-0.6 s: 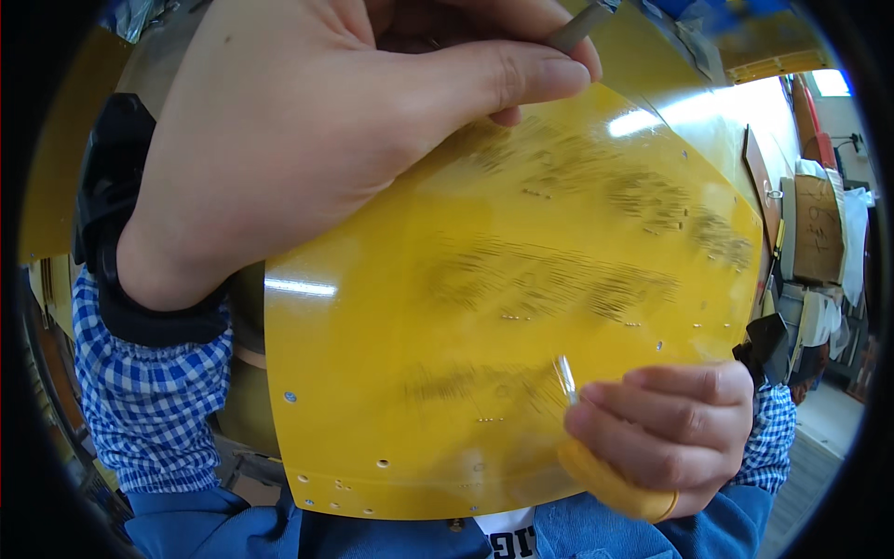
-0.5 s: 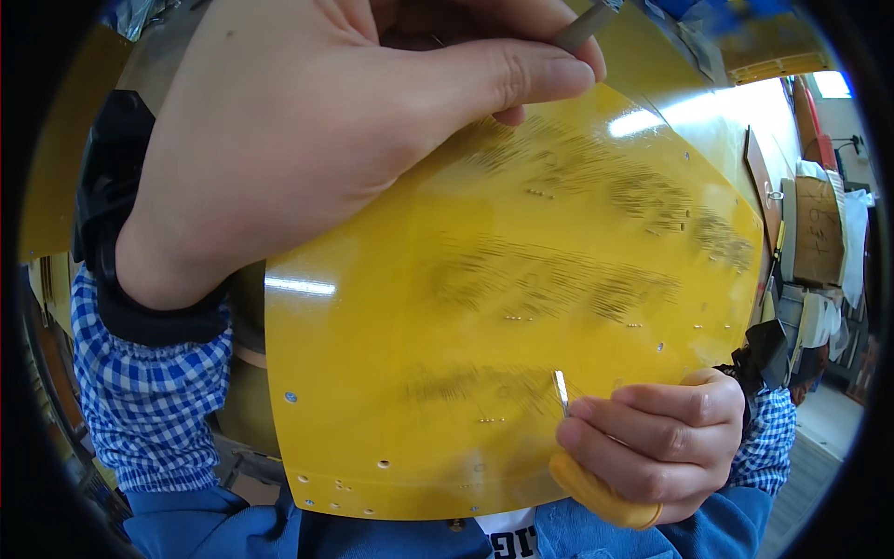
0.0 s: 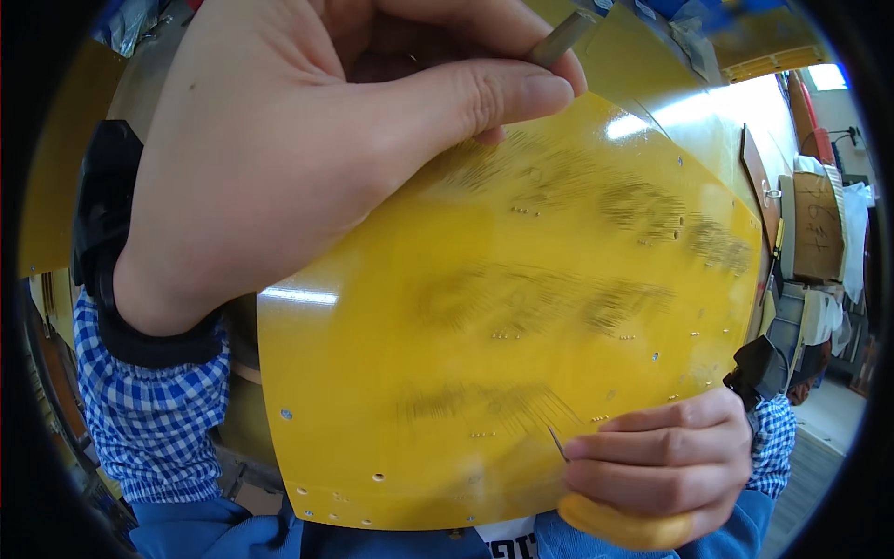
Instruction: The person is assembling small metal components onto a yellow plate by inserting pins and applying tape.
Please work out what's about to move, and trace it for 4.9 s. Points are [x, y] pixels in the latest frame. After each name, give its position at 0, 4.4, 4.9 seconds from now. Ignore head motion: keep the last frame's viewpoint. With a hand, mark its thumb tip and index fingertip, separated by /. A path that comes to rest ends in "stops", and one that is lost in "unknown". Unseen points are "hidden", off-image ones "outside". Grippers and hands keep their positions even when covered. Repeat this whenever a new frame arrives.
small bunch of thin metal pins: [557, 443] [513, 411] [525, 416]
right hand: [596, 493]/[574, 492] [531, 489]/[538, 488] [525, 480]/[527, 482]

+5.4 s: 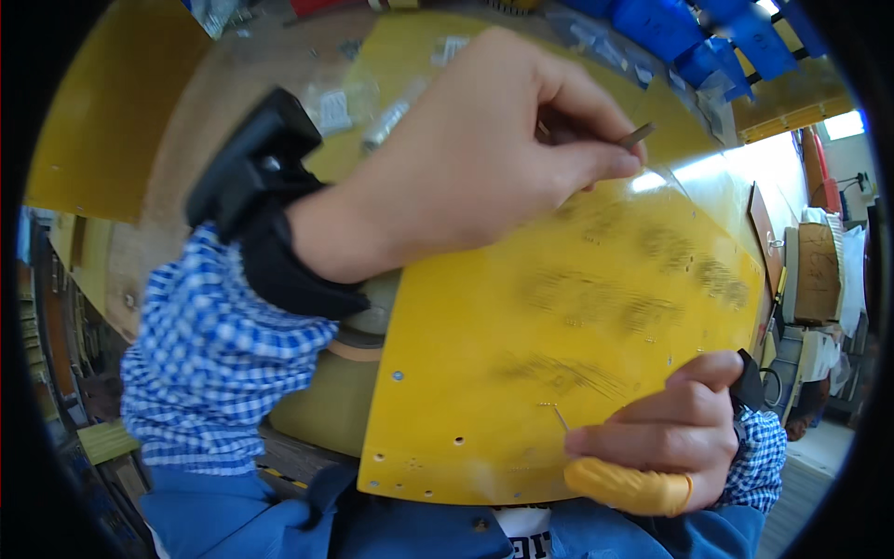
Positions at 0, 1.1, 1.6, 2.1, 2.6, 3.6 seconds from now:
left hand: [609, 164]/[624, 146] [627, 499]/[650, 481] [656, 472]/[680, 452] [659, 478]/[681, 459] [468, 123]/[493, 107] [593, 164]/[599, 158]
right hand: [608, 462]/[585, 465] [653, 485]/[688, 492] [681, 461]/[727, 469] [675, 452]/[745, 425] [594, 455]/[587, 477] [575, 486]/[563, 472]

